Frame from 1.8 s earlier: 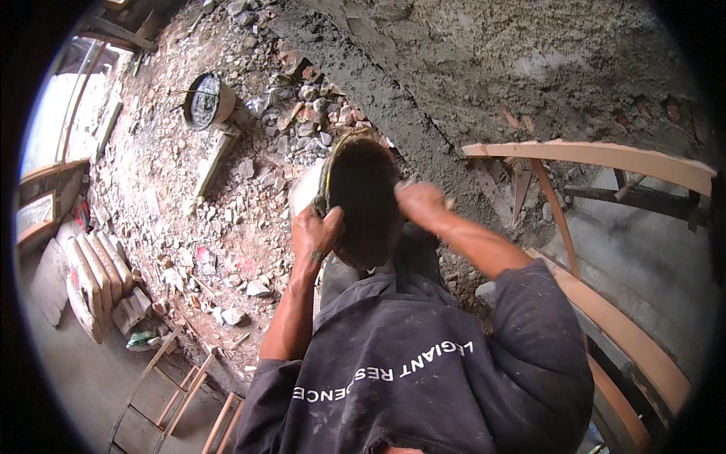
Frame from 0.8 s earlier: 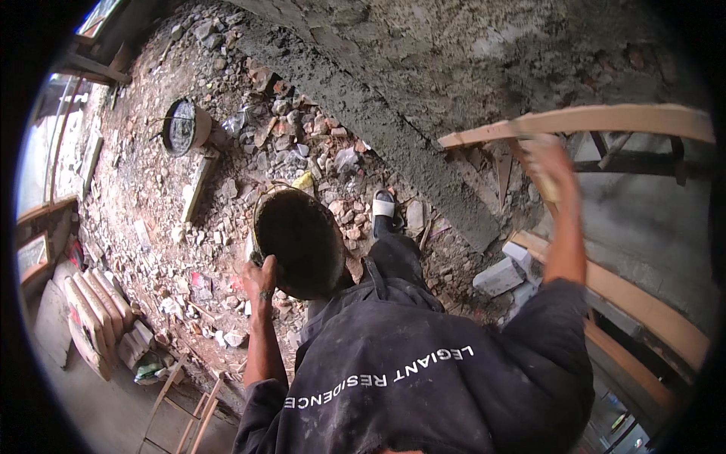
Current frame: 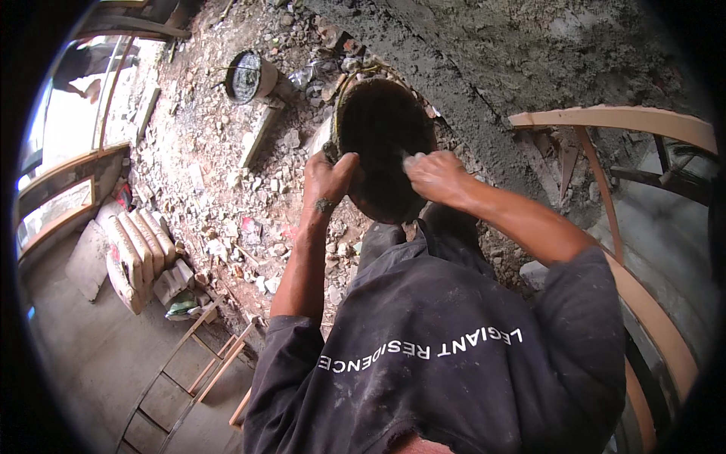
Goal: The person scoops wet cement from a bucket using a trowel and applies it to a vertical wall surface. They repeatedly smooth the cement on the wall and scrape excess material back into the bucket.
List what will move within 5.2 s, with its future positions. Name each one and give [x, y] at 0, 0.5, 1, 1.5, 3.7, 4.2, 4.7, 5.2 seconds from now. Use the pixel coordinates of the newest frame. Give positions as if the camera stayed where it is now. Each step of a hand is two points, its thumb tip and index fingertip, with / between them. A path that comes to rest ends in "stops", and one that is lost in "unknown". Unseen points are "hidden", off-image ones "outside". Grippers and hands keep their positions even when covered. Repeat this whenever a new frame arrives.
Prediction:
cement-coated bucket with yellow handle: [381, 148] [373, 165] [356, 182] [340, 183] [339, 189] [360, 159] [375, 146] [350, 162]
steel trowel with wooden handle: [399, 155] [417, 151] [373, 198] [386, 160] [493, 53] [411, 122] [427, 115] [362, 196]
left hand: [350, 155]/[349, 167] [342, 171]/[340, 182] [320, 190]/[318, 202] [309, 199]/[300, 208] [308, 197]/[304, 204] [324, 167]/[317, 180] [350, 139]/[338, 146] [303, 161]/[295, 171]
right hand: [416, 169]/[421, 169] [442, 171]/[442, 169] [399, 214]/[405, 207] [443, 180]/[441, 167] [502, 69]/[506, 72] [452, 151]/[453, 134] [437, 126]/[438, 121] [392, 213]/[396, 201]

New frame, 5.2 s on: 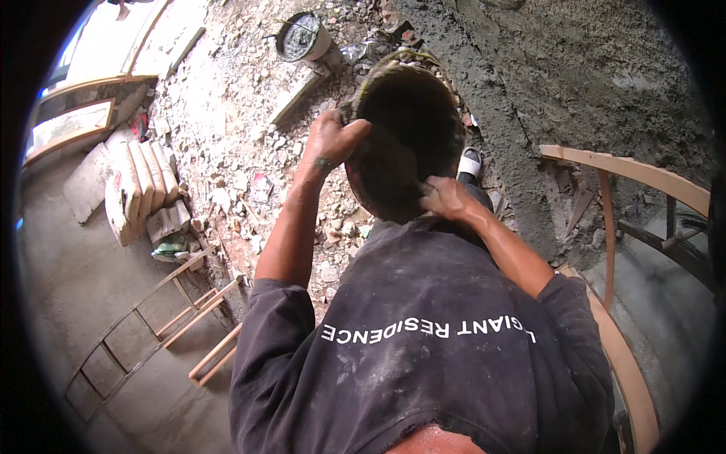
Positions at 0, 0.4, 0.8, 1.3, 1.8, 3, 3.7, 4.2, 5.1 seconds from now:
cement-coated bucket with yellow handle: [404, 138] [377, 132] [377, 153] [393, 137] [378, 147] [369, 149] [379, 144] [415, 147] [409, 163]
steel trowel with wooden handle: [399, 176] [415, 127] [545, 46] [453, 133] [407, 145] [376, 191] [449, 166] [677, 175] [689, 187]
left hand: [360, 124]/[346, 133] [345, 140]/[340, 146] [348, 162]/[338, 170] [368, 148]/[359, 156] [344, 141]/[337, 152] [337, 141]/[328, 144] [345, 148]/[336, 155] [382, 141]/[367, 150] [376, 163]/[363, 170]
right hand: [425, 199]/[429, 189] [450, 158]/[456, 145] [545, 45]/[544, 51] [471, 167]/[480, 168] [422, 161]/[423, 157] [385, 202]/[392, 195] [493, 209]/[494, 185] [676, 238]/[680, 238] [687, 231]/[691, 230]

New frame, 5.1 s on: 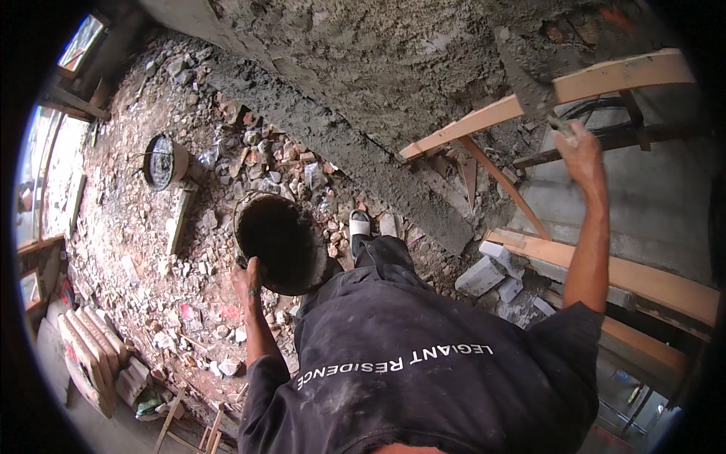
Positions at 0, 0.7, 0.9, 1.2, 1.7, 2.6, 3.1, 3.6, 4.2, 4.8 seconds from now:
cement-coated bucket with yellow handle: [280, 244] [271, 247] [278, 232] [290, 214] [279, 233] [243, 225] [229, 256] [234, 262] [208, 232] [218, 247]
steel trowel with wooden handle: [534, 95] [472, 107] [354, 187] [302, 201] [300, 257] [267, 245] [249, 227] [452, 56] [234, 243] [243, 227]
left hand: [253, 259]/[248, 269] [247, 260]/[238, 271] [249, 247]/[245, 260] [247, 222]/[245, 236] [245, 236]/[240, 250] [212, 242]/[213, 246] [210, 277]/[211, 281] [215, 279]/[217, 295] [173, 247]/[177, 253] [187, 255]/[186, 259]
right hand: [555, 133]/[561, 129] [502, 151]/[506, 153] [387, 220]/[393, 207] [315, 218]/[317, 210] [328, 267]/[327, 263] [301, 260]/[303, 248] [306, 231]/[302, 212] [495, 92]/[510, 96] [252, 261]/[250, 254] [256, 238]/[259, 233]

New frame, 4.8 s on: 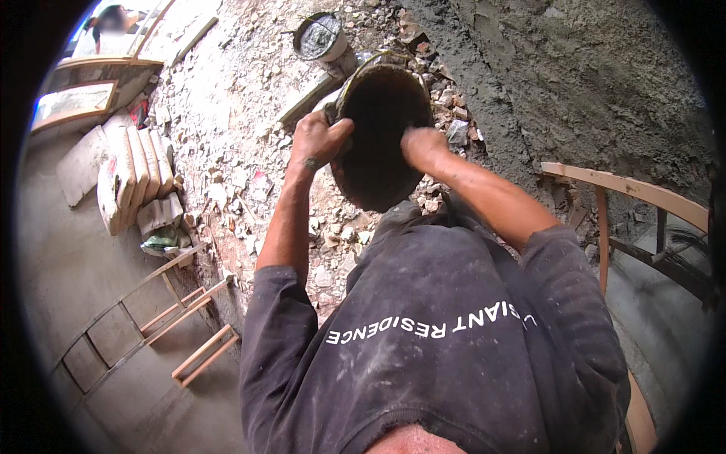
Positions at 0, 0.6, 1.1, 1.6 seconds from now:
cement-coated bucket with yellow handle: [381, 134] [401, 119] [371, 121] [370, 156]
steel trowel with wooden handle: [403, 134] [411, 151] [396, 117] [549, 34]
left hand: [345, 122]/[336, 126] [366, 116]/[360, 121] [328, 128]/[323, 139] [338, 169]/[331, 170]
right hand: [410, 150]/[414, 148] [425, 168]/[430, 164] [432, 158]/[440, 147] [571, 77]/[571, 80]

